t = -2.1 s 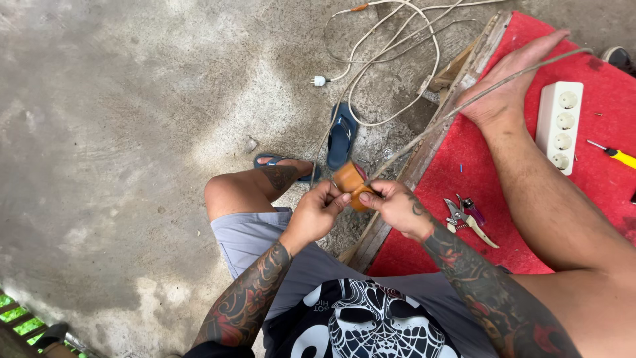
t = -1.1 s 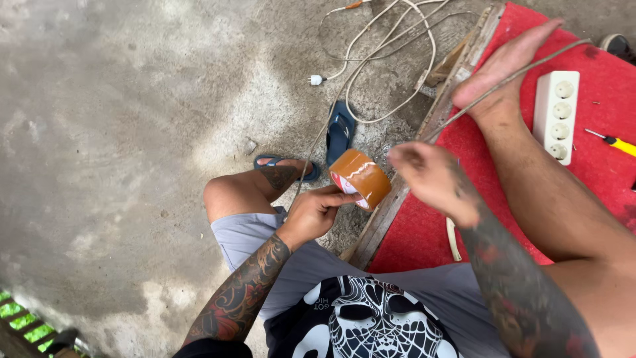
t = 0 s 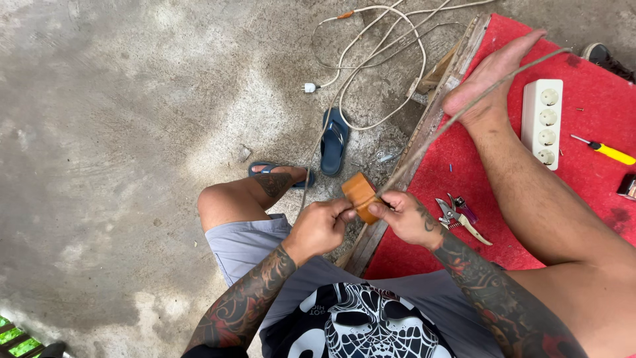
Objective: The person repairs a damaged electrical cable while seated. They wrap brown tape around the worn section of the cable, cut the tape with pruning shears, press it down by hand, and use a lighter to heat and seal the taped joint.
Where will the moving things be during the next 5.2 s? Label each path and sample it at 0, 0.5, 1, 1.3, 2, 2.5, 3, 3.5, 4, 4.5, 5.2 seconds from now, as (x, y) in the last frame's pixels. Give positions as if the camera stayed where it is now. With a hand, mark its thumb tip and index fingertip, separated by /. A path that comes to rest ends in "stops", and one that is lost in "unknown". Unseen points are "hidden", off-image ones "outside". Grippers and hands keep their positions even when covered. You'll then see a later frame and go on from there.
roll of brown tape: (362, 196) (336, 171) (348, 192) (362, 211) (343, 162) (343, 160) (376, 212) (391, 219) (354, 170) (344, 166) (381, 221)
long grey-white electrical cable: (366, 203) (349, 198) (339, 169) (349, 189) (354, 190) (353, 190) (357, 187) (371, 194) (366, 196) (357, 197) (370, 193)
left hand: (351, 215)/(349, 213) (335, 206)/(341, 202) (324, 190)/(335, 171) (332, 198)/(343, 183) (344, 196)/(344, 211) (337, 193)/(346, 179) (343, 206)/(356, 185) (368, 193)/(360, 202) (356, 197)/(349, 205) (347, 205)/(356, 197) (346, 210)/(366, 193)
right hand: (369, 206)/(363, 206) (348, 199)/(347, 188) (404, 154)/(391, 169) (358, 169)/(351, 195) (358, 190)/(354, 181) (374, 183)/(378, 154) (373, 178)/(379, 202) (373, 183)/(366, 202) (367, 198)/(363, 187) (363, 190)/(360, 182) (373, 184)/(370, 209)

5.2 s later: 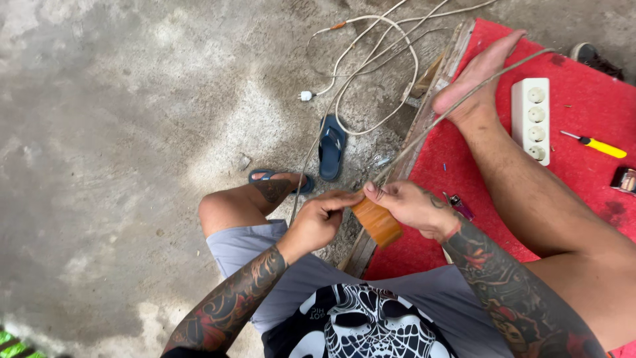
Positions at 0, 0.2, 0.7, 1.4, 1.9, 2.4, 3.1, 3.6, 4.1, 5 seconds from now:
roll of brown tape: (377, 221) (376, 221) (372, 221) (340, 183) (337, 174) (386, 218) (365, 210) (339, 178) (323, 162) (363, 201)
long grey-white electrical cable: (365, 194) (360, 195) (364, 203) (350, 210) (369, 177) (365, 190) (360, 191) (360, 203) (342, 191) (337, 180)
left hand: (341, 211)/(360, 193) (348, 207)/(349, 191) (356, 211)/(348, 210) (340, 208)/(347, 192) (339, 207)/(351, 201) (344, 221)/(361, 214) (344, 196)/(339, 210) (348, 212)/(339, 231) (324, 180)/(336, 183) (321, 197)/(320, 189)
right hand: (367, 185)/(366, 210) (362, 199)/(356, 212) (367, 207)/(359, 217) (352, 211)/(350, 197) (382, 175)/(392, 172) (385, 194)/(375, 212) (372, 199)/(357, 206) (356, 205)/(345, 183) (345, 190)/(348, 166) (359, 179)/(349, 188)

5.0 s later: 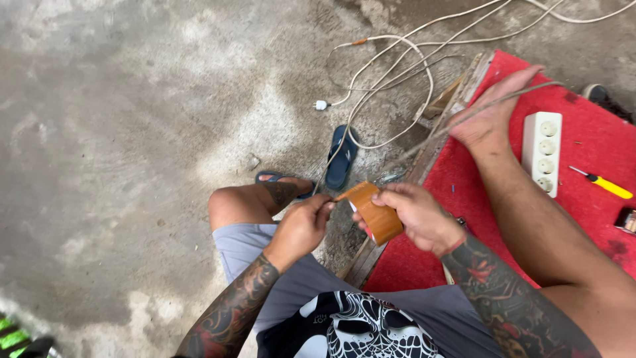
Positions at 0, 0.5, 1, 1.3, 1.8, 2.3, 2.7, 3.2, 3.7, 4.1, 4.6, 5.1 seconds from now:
roll of brown tape: (376, 214) (384, 221) (370, 195) (348, 176) (348, 168) (351, 186) (361, 210) (385, 205) (384, 218) (385, 226) (381, 220) (374, 189)
long grey-white electrical cable: (353, 191) (371, 199) (377, 207) (366, 193) (355, 192) (377, 158) (363, 166) (378, 179) (377, 196) (381, 205) (377, 202) (385, 210)
left hand: (336, 205)/(335, 198) (363, 209)/(353, 211) (366, 207)/(362, 225) (353, 200)/(344, 218) (340, 183)/(356, 191) (334, 183)/(327, 163) (345, 196)/(341, 178) (359, 207)/(374, 194) (364, 211)/(360, 199) (367, 218)/(356, 219) (366, 206)/(360, 210) (372, 212)/(365, 229)
right hand: (374, 192)/(362, 199) (384, 193)/(370, 206) (373, 211)/(365, 203) (363, 199)/(362, 179) (359, 190)/(358, 173) (380, 157)/(370, 157) (369, 147)/(364, 159) (390, 179)/(384, 182) (381, 199)/(375, 205) (383, 207)/(381, 218) (382, 205)/(378, 211) (379, 212)/(376, 201)

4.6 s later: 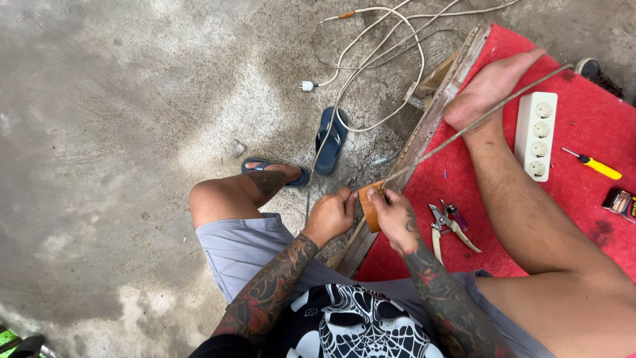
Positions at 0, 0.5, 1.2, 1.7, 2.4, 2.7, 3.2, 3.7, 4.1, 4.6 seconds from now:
roll of brown tape: (372, 207) (364, 176) (359, 181) (350, 168) (340, 153) (351, 192) (380, 238) (345, 178) (352, 196) (386, 266)
long grey-white electrical cable: (368, 189) (375, 198) (371, 192) (361, 193) (372, 174) (380, 170) (373, 195) (388, 186) (389, 185) (385, 216)
left hand: (356, 195)/(350, 199) (362, 201)/(356, 219) (358, 196)/(354, 215) (352, 171)/(359, 189) (347, 186)/(353, 179) (349, 216)/(355, 208) (346, 241)/(361, 239) (325, 216)/(334, 200) (322, 227)/(332, 209) (343, 261)/(349, 266)
right hand: (372, 192)/(368, 198) (370, 200)/(366, 188) (369, 197)/(380, 180) (380, 191)/(380, 185) (385, 175)/(387, 159) (384, 173)/(379, 165) (400, 201)/(391, 179) (396, 194)/(392, 183) (392, 186)/(384, 178) (419, 213)/(402, 202)

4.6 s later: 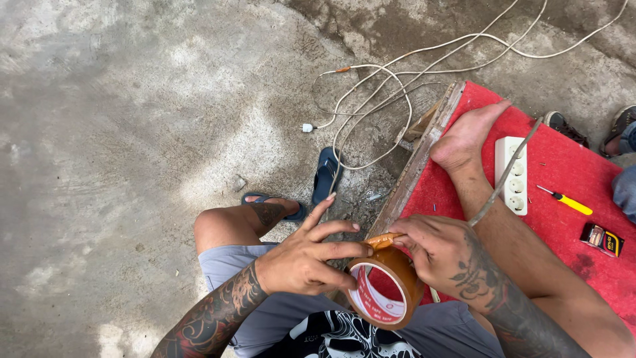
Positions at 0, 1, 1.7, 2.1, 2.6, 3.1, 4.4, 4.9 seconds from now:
roll of brown tape: (384, 288) (345, 217) (341, 217) (332, 195) (316, 198) (327, 204) (308, 214) (306, 225)
long grey-white electrical cable: (382, 241) (348, 211) (344, 206) (345, 218) (340, 221) (332, 213) (303, 198) (303, 207)
pruning shears with cream handles: (434, 293) (434, 293) (434, 293) (434, 293) (434, 293) (434, 293) (414, 262) (377, 258)
left hand: (343, 284)/(349, 288) (342, 219)/(336, 216) (324, 210)/(320, 222) (329, 218)/(323, 241) (324, 228)/(311, 247) (330, 230)/(323, 228) (305, 220)/(301, 192) (306, 230)/(296, 199)
right hand: (412, 239)/(396, 228) (356, 221)/(357, 218) (343, 219)/(336, 221) (338, 220)/(338, 214) (326, 219)/(331, 202) (333, 217)/(339, 204) (400, 259)/(414, 262) (374, 259)/(372, 268)

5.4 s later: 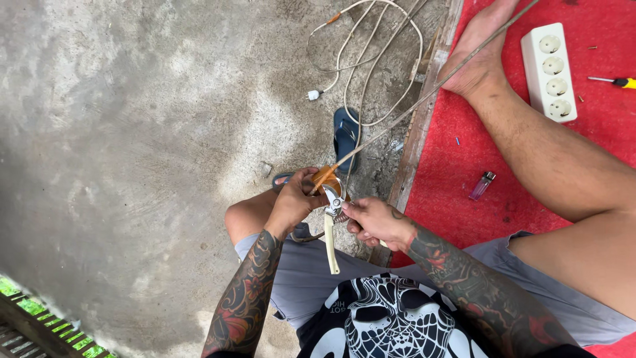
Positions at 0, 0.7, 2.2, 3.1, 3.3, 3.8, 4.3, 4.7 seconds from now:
roll of brown tape: (327, 185) (327, 185) (447, 209) (454, 215) stops
long grey-white electrical cable: (325, 175) (325, 174) (339, 172) (312, 160) (321, 150) (353, 151) (355, 153) (354, 157)
pruning shears with cream handles: (335, 212) (331, 208) (458, 196) stops
purple lighter: (482, 185) (482, 185) (482, 185) (462, 151) (457, 144) (367, 189) (365, 181) (364, 182)
left hand: (329, 201)/(318, 172) (327, 202)/(318, 173) (336, 187)/(325, 199) (303, 183)/(299, 175) (307, 183)/(306, 177) (331, 188)/(333, 184) (334, 190)/(333, 186) (335, 192)/(335, 189)
right hand: (344, 207)/(344, 220) (338, 206)/(342, 219) outside (454, 155)/(472, 144) (439, 126)/(439, 119) (373, 167)/(362, 202) (373, 166)/(359, 190) (373, 168)/(359, 189)

